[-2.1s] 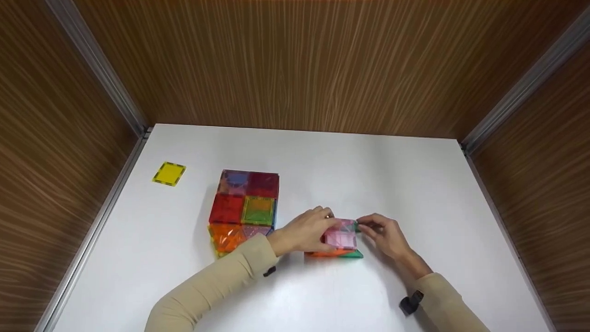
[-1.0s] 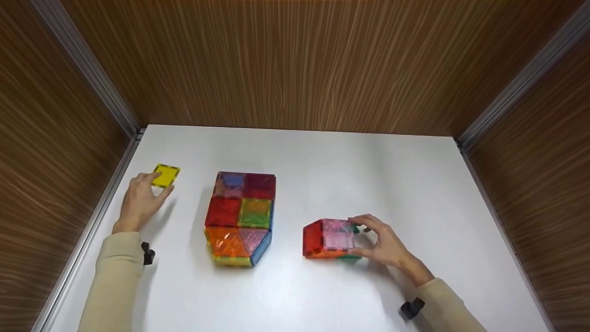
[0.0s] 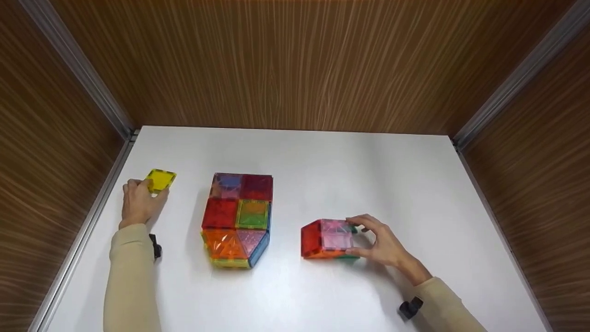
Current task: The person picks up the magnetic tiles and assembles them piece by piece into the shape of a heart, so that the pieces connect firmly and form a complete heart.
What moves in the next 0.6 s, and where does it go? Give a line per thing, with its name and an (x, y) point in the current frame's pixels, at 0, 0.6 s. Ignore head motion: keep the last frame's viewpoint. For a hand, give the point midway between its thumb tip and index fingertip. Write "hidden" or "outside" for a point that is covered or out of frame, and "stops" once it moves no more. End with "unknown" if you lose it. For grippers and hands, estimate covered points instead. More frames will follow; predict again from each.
yellow square magnetic tile: (159, 181) (193, 166)
left hand: (165, 183) (196, 173)

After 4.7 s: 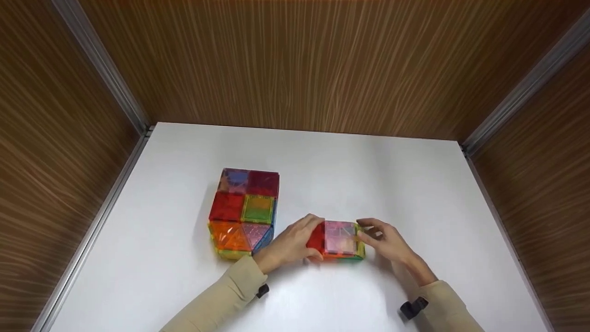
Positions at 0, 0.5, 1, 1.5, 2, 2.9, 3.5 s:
yellow square magnetic tile: (360, 241) (362, 247) (361, 241) (359, 232) (354, 216) hidden hidden
small pink, red and green magnetic tile assembly: (336, 241) (337, 245) (335, 243) (333, 237) (333, 234) (320, 220) (300, 206)
left hand: (330, 236) (331, 239) (332, 228) (328, 232) (327, 238) (254, 193) (228, 195)
right hand: (362, 226) (359, 230) (358, 232) (354, 231) (359, 237) (337, 220) (318, 208)

